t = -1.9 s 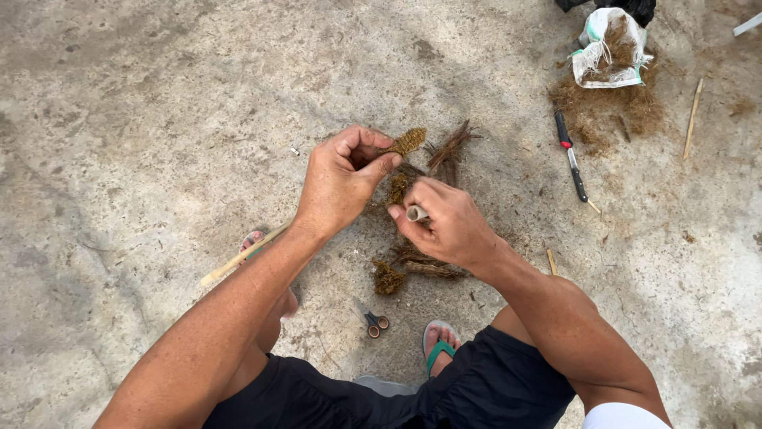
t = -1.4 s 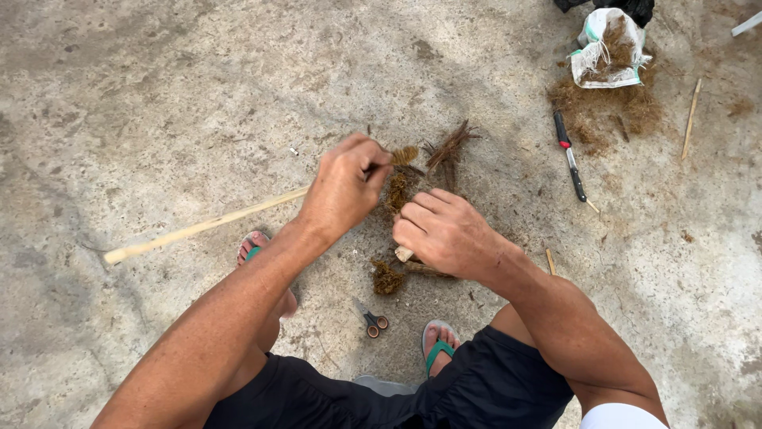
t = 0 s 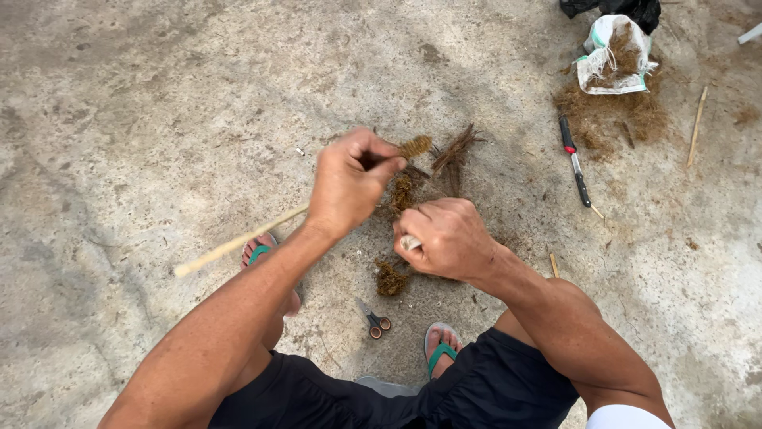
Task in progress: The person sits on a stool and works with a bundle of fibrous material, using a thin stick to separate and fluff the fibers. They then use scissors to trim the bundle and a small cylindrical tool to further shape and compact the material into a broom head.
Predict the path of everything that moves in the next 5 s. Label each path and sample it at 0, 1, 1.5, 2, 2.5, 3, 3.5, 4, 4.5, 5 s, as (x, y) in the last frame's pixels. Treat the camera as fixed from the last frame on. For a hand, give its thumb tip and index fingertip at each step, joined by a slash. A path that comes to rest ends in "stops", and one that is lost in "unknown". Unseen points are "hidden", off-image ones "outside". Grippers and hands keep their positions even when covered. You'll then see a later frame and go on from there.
wooden stick with brown fiber-wrapped tip: (300, 210) (438, 176) (423, 150) (282, 202) (333, 203) (416, 142) (302, 201) (421, 156) (385, 218) (401, 238)
small white tube spool with black thread: (411, 243) (459, 185) (442, 201) (410, 246) (482, 189) (450, 195) (416, 232) (422, 232) (490, 157) (466, 148)
left hand: (397, 160)/(396, 163) (417, 188)/(413, 178) (408, 168)/(405, 159) (392, 176)/(397, 180) (428, 230)/(423, 228) (403, 162)/(398, 157) (405, 170)/(399, 166) (407, 172)/(409, 155) (420, 181)/(423, 161) (442, 205)/(449, 162)
right hand: (396, 231)/(413, 233) (441, 177)/(449, 189) (413, 200)/(428, 210) (393, 237)/(416, 241) (446, 192)/(468, 200) (415, 200)/(437, 211) (404, 230)/(414, 227) (402, 225)/(423, 228) (469, 165)/(479, 170) (451, 154)/(451, 155)

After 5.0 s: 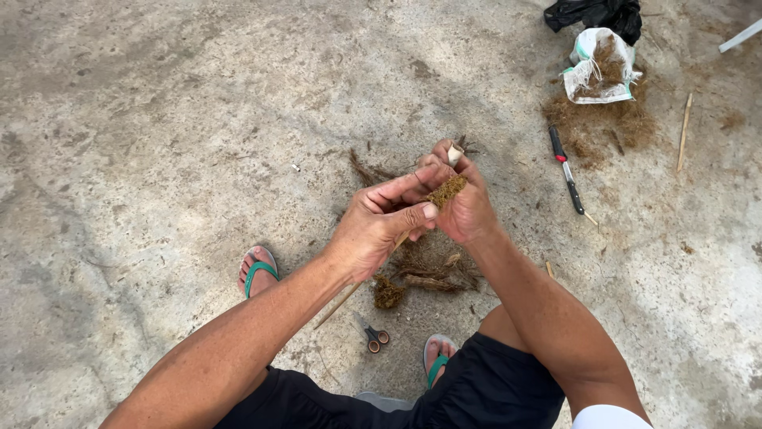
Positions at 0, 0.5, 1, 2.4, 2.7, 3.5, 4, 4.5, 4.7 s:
wooden stick with brown fiber-wrapped tip: (394, 247) (401, 149) (298, 234) (311, 219) (311, 214) (341, 221) (355, 221) (351, 222) (343, 222)
small white tube spool with black thread: (455, 157) (437, 206) (407, 193) (406, 167) (395, 171) (433, 234) (468, 188) (437, 183) (435, 188)
left hand: (432, 213)/(439, 171) (394, 171)/(365, 116) (376, 165)/(360, 114) (389, 188)/(408, 142) (386, 181)/(397, 132) (374, 151)/(370, 131) (371, 149)/(370, 140) (379, 156)/(378, 134) (383, 161)/(383, 137)
right hand: (440, 164)/(440, 165) (439, 177)/(437, 174) (427, 175)/(417, 158) (401, 179)/(425, 128) (390, 196)/(422, 132) (401, 211)/(426, 229) (430, 177)/(443, 180) (410, 180)/(412, 178) (404, 180)/(422, 207)

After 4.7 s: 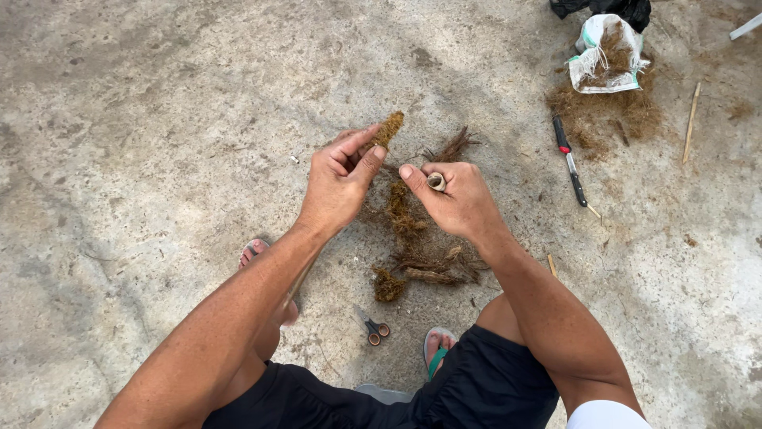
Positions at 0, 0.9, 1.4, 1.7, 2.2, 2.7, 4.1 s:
wooden stick with brown fiber-wrapped tip: (342, 216) (397, 139) (368, 201) (378, 190) (405, 185) (406, 189) (558, 375)
small white tube spool with black thread: (436, 181) (435, 208) (479, 161) (444, 171) (435, 168) (450, 163) (591, 335)
left hand: (383, 153)/(382, 129) (388, 154)/(393, 133) (370, 145)/(375, 122) (382, 152)/(383, 132) (406, 166)/(395, 126) (412, 187)/(413, 170) (445, 205)/(445, 167)
right hand: (404, 173)/(422, 200) (401, 193)/(423, 228) (453, 156)/(454, 136) (414, 184)/(414, 158) (407, 169)/(406, 169) (419, 160)/(410, 158) (594, 324)/(594, 324)

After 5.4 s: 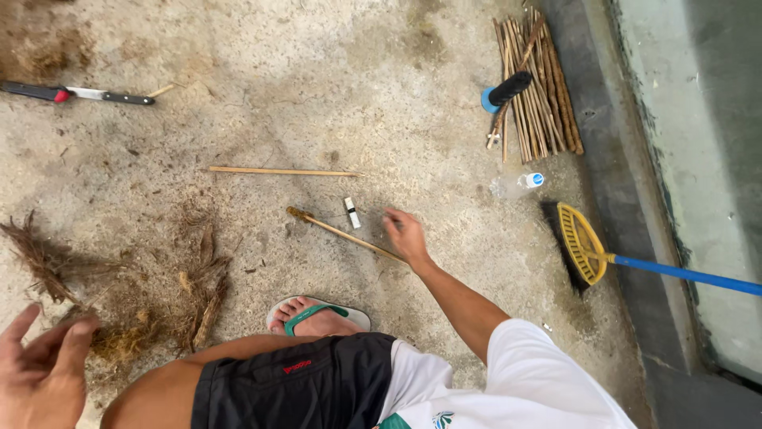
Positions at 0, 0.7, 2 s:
left hand: (87, 326)/(38, 315) (141, 264)/(122, 235) (132, 273)/(131, 272)
right hand: (388, 219)/(387, 210) (424, 261)/(432, 243) (272, 202)/(280, 198)

